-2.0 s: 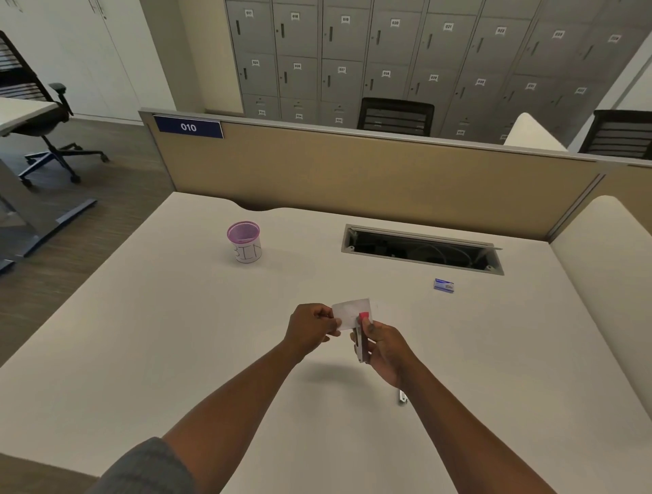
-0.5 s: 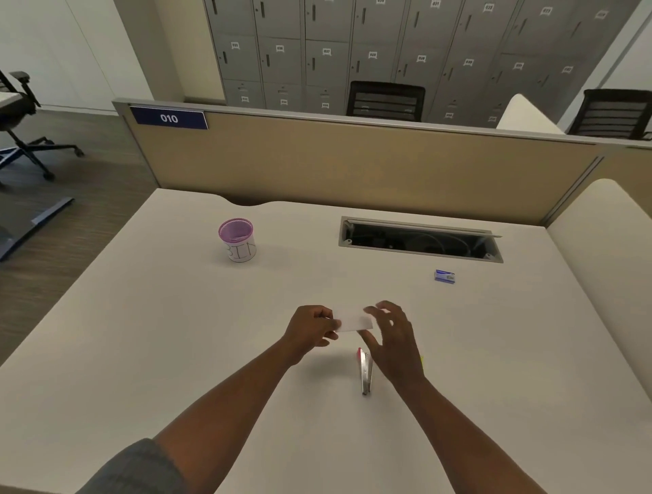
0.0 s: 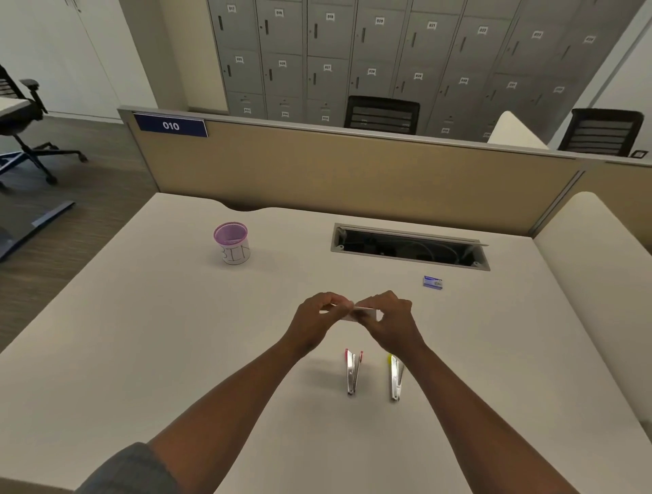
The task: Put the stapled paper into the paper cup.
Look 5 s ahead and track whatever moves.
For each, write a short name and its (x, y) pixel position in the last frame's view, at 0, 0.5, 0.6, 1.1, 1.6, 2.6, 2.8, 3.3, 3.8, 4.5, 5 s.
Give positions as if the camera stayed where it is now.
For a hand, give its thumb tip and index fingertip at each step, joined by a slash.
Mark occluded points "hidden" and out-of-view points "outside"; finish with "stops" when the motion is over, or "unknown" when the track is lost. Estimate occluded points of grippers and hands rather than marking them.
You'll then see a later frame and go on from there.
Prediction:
small white paper: (359, 314) (367, 301) (368, 301) (373, 302) (369, 304) (370, 301) (368, 302) (368, 297) (367, 308) (360, 301) (335, 279)
left hand: (347, 304)/(350, 307) (356, 292)/(360, 298) (357, 292)/(362, 299) (360, 293)/(361, 299) (357, 293)/(359, 300) (352, 306)/(357, 296) (352, 308)/(356, 295) (352, 299)/(354, 294) (352, 299)/(353, 309) (347, 295)/(347, 305) (310, 304)/(310, 295)
right hand: (354, 312)/(353, 310) (376, 290)/(369, 303) (378, 290)/(371, 303) (370, 293)/(371, 301) (376, 297)/(370, 301) (393, 303)/(379, 296) (386, 304)/(378, 296) (387, 305)/(375, 296) (377, 301)/(384, 322) (373, 295)/(370, 298) (348, 268)/(347, 268)

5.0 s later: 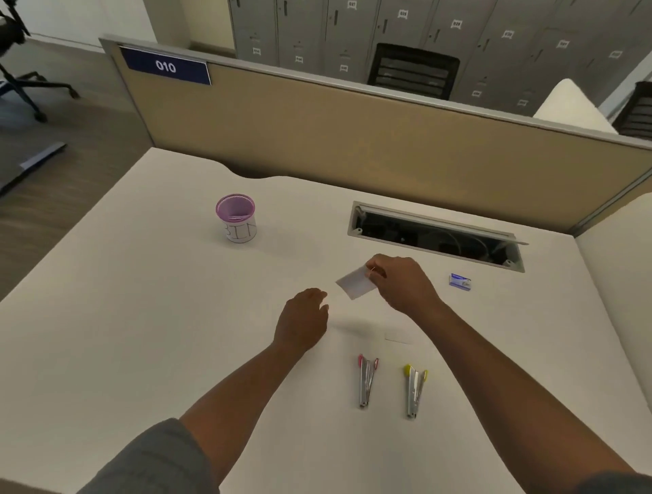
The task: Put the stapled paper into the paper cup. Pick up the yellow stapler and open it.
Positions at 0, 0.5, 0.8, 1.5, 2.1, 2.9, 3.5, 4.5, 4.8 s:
small white paper: (357, 282) (255, 204) (219, 195) (226, 212) hidden hidden hidden hidden hidden
yellow stapler: (414, 391) (414, 391) (414, 391) (414, 391) (414, 391) (410, 389) (413, 374) (405, 359) (403, 357)
left hand: (324, 304)/(323, 292) (299, 312)/(286, 286) (299, 315)/(283, 288) (297, 314)/(282, 289) (348, 324)/(353, 320) (410, 395)/(416, 393) (428, 368)/(430, 374) (409, 359)/(418, 349) (412, 344)/(405, 345)
right hand: (373, 269)/(370, 269) (269, 185)/(265, 191) (234, 180)/(233, 188) (260, 209)/(252, 209) (405, 330)/(394, 324) (424, 386)/(424, 375) (423, 362)/(420, 361) (407, 354)/(410, 344) (412, 350)/(405, 346)

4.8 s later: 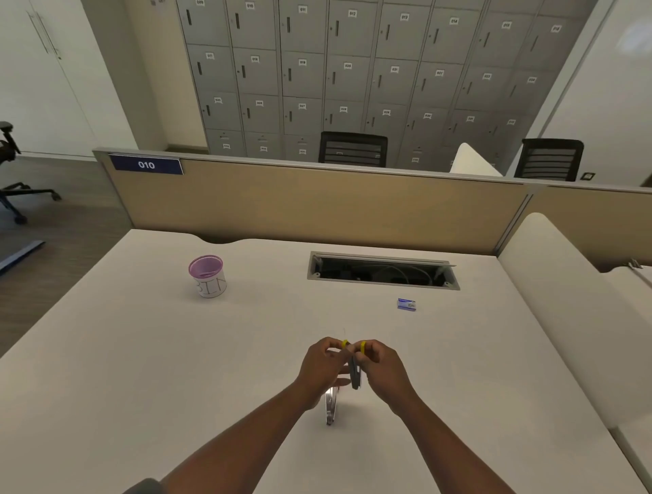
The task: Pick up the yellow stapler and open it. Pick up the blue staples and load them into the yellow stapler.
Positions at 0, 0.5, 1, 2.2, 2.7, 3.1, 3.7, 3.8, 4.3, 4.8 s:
yellow stapler: (354, 365) (359, 356) (355, 344) (354, 348) (353, 352) (353, 357) (361, 364) (360, 368) (376, 393) (375, 403)
left hand: (354, 346)/(351, 350) (346, 343)/(359, 351) (315, 351)/(326, 347) (352, 324)/(366, 334) (349, 329)/(363, 339) (349, 334)/(362, 343) (357, 348)/(361, 350) (357, 353)/(362, 356) (376, 391)/(373, 400) (371, 392)/(370, 395)
right hand: (358, 354)/(351, 351) (353, 352)/(356, 357) (370, 320)/(380, 308) (363, 311)/(362, 304) (360, 317)/(357, 315) (358, 326)/(356, 318) (370, 387)/(374, 377) (380, 385)/(384, 378) (386, 376)/(394, 375) (388, 381)/(394, 377)

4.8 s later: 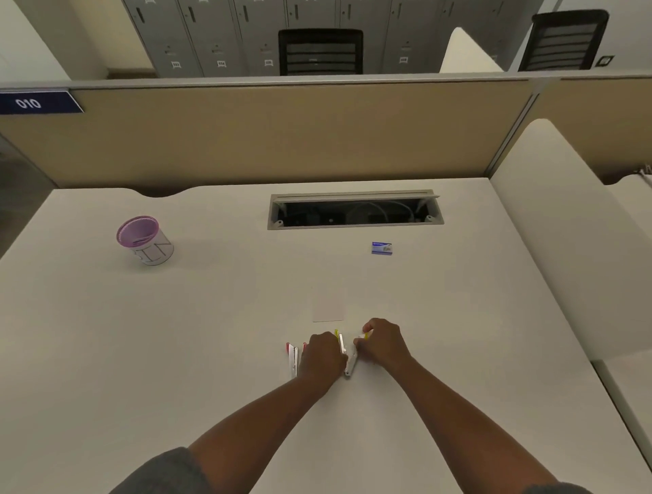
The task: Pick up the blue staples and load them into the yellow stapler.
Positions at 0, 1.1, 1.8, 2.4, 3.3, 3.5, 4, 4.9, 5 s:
blue staple box: (382, 247) (370, 255) (345, 296) (312, 329) (298, 339) stops
left hand: (338, 356)/(335, 361) (269, 322)/(262, 299) (294, 309)/(293, 303) (308, 328)/(300, 331) (290, 338)/(293, 345) (292, 340)/(295, 347) stops
right hand: (357, 340)/(365, 334) (379, 256)/(372, 249) (353, 300)/(344, 297) (310, 337)/(311, 310) (318, 344)/(316, 347) (325, 340)/(326, 354) (318, 344)/(324, 360) (320, 340)/(338, 352) (323, 340)/(338, 352)

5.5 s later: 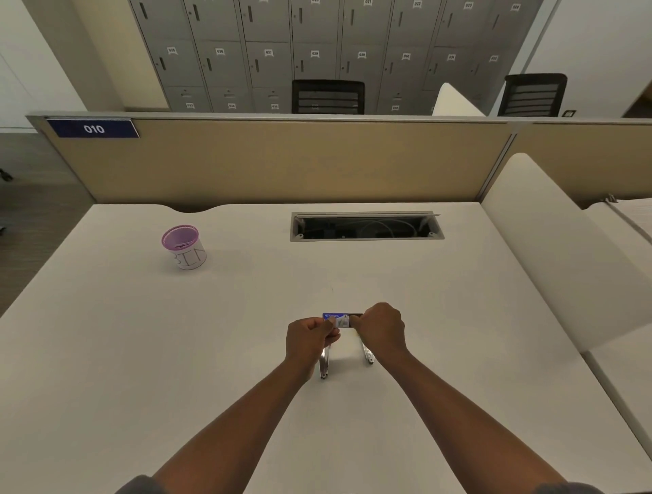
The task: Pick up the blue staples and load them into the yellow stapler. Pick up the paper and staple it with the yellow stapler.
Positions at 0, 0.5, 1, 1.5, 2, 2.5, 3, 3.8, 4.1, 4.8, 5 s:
blue staple box: (339, 321) (338, 323) (332, 316) (334, 314) (335, 313) (337, 312) (340, 312) (396, 260) (396, 252) stops
left hand: (332, 321)/(335, 329) (330, 324)/(332, 330) (324, 316)/(321, 321) (324, 312)/(320, 311) (327, 312)/(323, 311) (332, 310)/(327, 310) (336, 311)/(332, 309) (302, 312)/(287, 292) (303, 313)/(289, 294) (318, 313)/(311, 297) (345, 320)/(345, 313)
right hand: (354, 321)/(372, 327) (361, 325)/(375, 327) (396, 333)/(401, 333) (401, 336)/(396, 333) (358, 310)/(353, 311) (357, 308)/(350, 313) (348, 307)/(346, 302) (401, 260)/(402, 254) (402, 249)/(401, 245) (389, 276)/(387, 279) (384, 302)/(383, 306)

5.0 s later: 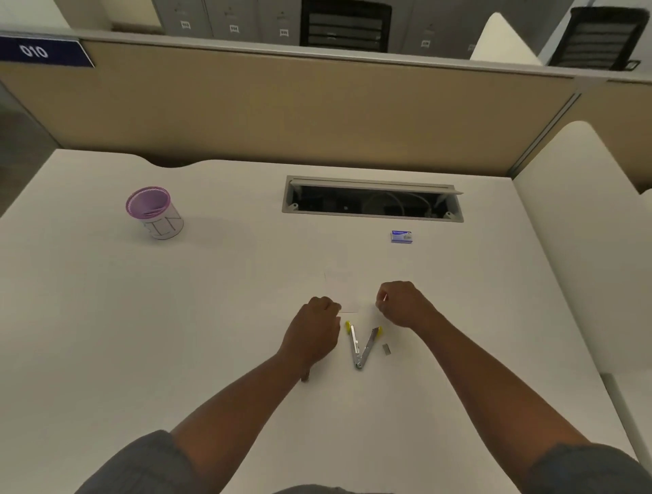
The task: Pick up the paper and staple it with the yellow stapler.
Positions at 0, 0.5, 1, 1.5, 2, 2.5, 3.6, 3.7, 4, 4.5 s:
yellow stapler: (361, 346) (356, 348) (354, 340) (332, 328) (323, 325) (320, 333) (313, 338) (313, 336) (315, 335) (309, 338)
left hand: (335, 320)/(336, 310) (358, 344)/(341, 345) (351, 345)/(344, 356) (325, 312)/(325, 311) (313, 308)/(323, 306) (320, 302)/(327, 301) (317, 322)/(327, 311) (316, 323)/(326, 313) (321, 320)/(327, 319) (315, 322)/(321, 316)
right hand: (383, 300)/(381, 304) (374, 334)/(378, 332) (370, 335)/(363, 329) (357, 347)/(361, 345) (326, 360)/(337, 358) (318, 301)/(317, 284) (318, 315)/(319, 316) (319, 321)/(318, 323) (333, 319)/(329, 316) (381, 349)/(383, 337)

